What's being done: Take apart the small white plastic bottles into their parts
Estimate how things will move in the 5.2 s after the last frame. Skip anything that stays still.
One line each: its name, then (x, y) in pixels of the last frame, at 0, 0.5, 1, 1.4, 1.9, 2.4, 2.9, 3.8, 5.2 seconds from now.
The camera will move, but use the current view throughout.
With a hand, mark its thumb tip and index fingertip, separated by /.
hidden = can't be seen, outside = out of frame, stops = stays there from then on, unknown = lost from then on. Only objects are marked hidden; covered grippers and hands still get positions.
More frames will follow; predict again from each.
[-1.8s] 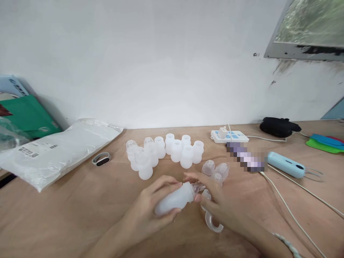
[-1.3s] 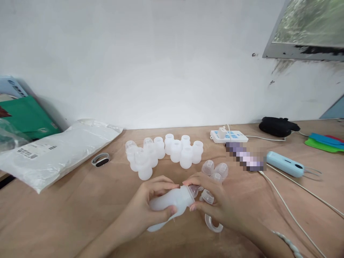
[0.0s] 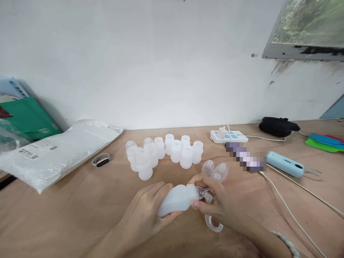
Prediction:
white plastic bottle: (176, 200) (170, 189) (170, 188) (172, 193) (172, 194) (169, 191) (165, 170) (157, 165) (157, 165)
clear collar with nipple: (198, 192) (190, 180) (189, 180) (192, 184) (192, 186) hidden hidden hidden hidden
clear dome cap: hidden hidden (222, 159) (198, 183) (196, 185) (190, 181) (172, 156) (157, 153) (157, 153)
clear screw ring: hidden (201, 181) (201, 181) hidden hidden hidden hidden hidden (190, 176)
left hand: (179, 206)/(175, 192) (171, 194)/(169, 180) (171, 193)/(168, 179) (175, 198)/(172, 183) (176, 201)/(173, 185) (177, 200)/(171, 183) (171, 209)/(178, 204) (173, 197)/(177, 188) (159, 186)/(175, 178)
right hand: (189, 202)/(191, 193) (217, 161)/(214, 160) (222, 156)/(221, 151) (200, 185)/(196, 174) (195, 190)/(193, 179) (181, 196)/(182, 177) (170, 166)/(172, 158) (193, 172)/(190, 171) (191, 181)/(189, 171)

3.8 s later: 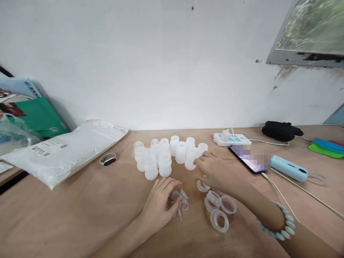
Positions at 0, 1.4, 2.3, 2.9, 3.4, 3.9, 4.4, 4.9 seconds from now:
clear screw ring: hidden (196, 176) (193, 182) (188, 187) (184, 191) (186, 197) (184, 202) (184, 200)
clear silicone nipple: hidden (179, 172) (187, 181) (192, 187) (189, 191) (191, 196) stops
left hand: (179, 196)/(183, 188) (167, 185)/(183, 177) (184, 196)/(185, 179) (187, 202)/(187, 181) (191, 203)/(186, 183) (196, 209)/(189, 190) (194, 211)/(186, 197) (193, 211)/(184, 194)
right hand: (198, 173)/(196, 172) (197, 181)/(195, 171) (196, 186)/(192, 180) (190, 198)/(196, 188) (189, 201)/(194, 196) (190, 192)/(193, 196) (191, 195)/(196, 201) (197, 190)/(201, 196)

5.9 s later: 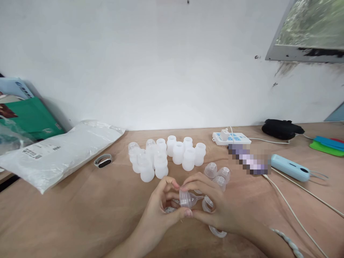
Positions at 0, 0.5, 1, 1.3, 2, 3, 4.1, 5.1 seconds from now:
white plastic bottle: (161, 145) (161, 145) (161, 143) (174, 122) (187, 184) (186, 187) (183, 185) (174, 189)
clear screw ring: (184, 199) (199, 178) (199, 181) (202, 176) (195, 174) (188, 177) (198, 182) (188, 179)
clear silicone nipple: (192, 199) (207, 180) (207, 181) (209, 177) (200, 172) (189, 174) (202, 180) (194, 175)
left hand: (194, 209)/(179, 191) (165, 138)/(165, 133) (167, 140)/(163, 134) (171, 128)/(170, 120) (191, 192)/(194, 178) (194, 205)/(193, 192) (192, 203)/(194, 185) (177, 196)/(174, 182)
right hand: (185, 212)/(180, 194) (201, 184)/(201, 169) (201, 184)/(200, 169) (203, 180)/(203, 166) (195, 181)/(197, 161) (189, 186)/(191, 164) (194, 190)/(189, 170) unknown

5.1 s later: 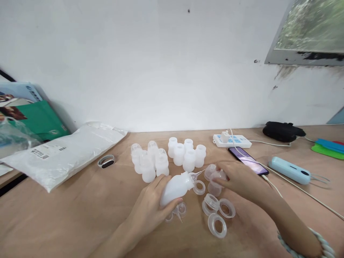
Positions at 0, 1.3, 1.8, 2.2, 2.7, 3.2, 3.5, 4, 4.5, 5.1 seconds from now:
white plastic bottle: (175, 189) (190, 167) (166, 149) (167, 152) stops
clear screw ring: (189, 180) (202, 152) hidden hidden hidden hidden hidden hidden hidden hidden
clear dome cap: hidden (210, 147) (167, 137) (167, 143) stops
clear screw ring: (199, 188) (199, 188) (199, 188) (199, 188) (199, 187) (183, 187) (179, 191) (179, 190) (181, 192) (175, 197)
clear silicone nipple: hidden hidden hidden hidden (171, 197) (172, 189) (172, 191) (179, 191) (183, 192) (182, 195)
left hand: (178, 196)/(175, 182) (171, 192)/(168, 172) (166, 197)/(172, 187) (166, 190)/(172, 191) (167, 201)/(177, 197) (175, 192)/(178, 191) (177, 196)/(179, 192) (182, 197)/(181, 183) (183, 202)/(180, 184) (178, 207)/(173, 194)

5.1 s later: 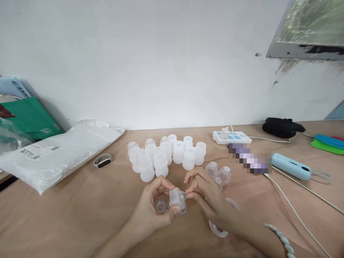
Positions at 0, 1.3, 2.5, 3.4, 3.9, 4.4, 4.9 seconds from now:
clear screw ring: (175, 198) (198, 149) (180, 178) (183, 178) (182, 177) stops
clear silicone nipple: (182, 196) (203, 147) (181, 174) (184, 174) (183, 173) stops
white plastic bottle: (189, 158) (189, 158) (180, 188) stops
left hand: (178, 208)/(172, 194) (170, 185)/(172, 176) (184, 198)/(185, 182) stops
right hand: (189, 190)/(189, 198) (197, 155)/(195, 143) (178, 188)/(178, 175) (180, 188)/(182, 173) (181, 186)/(179, 173) (177, 188)/(178, 173) (182, 183)/(178, 168)

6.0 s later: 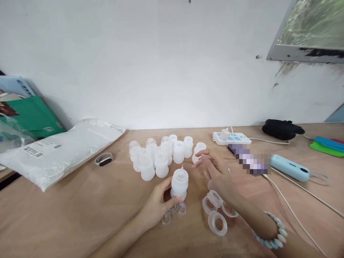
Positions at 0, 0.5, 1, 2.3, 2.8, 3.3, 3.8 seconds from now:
clear dome cap: hidden hidden hidden (211, 171) (198, 164) (182, 175) (182, 175)
left hand: (183, 198)/(185, 182) (183, 198)/(185, 183) (184, 200)/(186, 181) (185, 198)/(184, 189) (185, 199)/(186, 184) (186, 200)/(187, 186) (186, 198)/(187, 183)
right hand: (200, 155)/(195, 158) (198, 158)/(194, 160) (186, 181)/(179, 166) (213, 177)/(214, 180) (204, 166)/(201, 157) (177, 182)/(178, 176) (177, 193)/(184, 184)

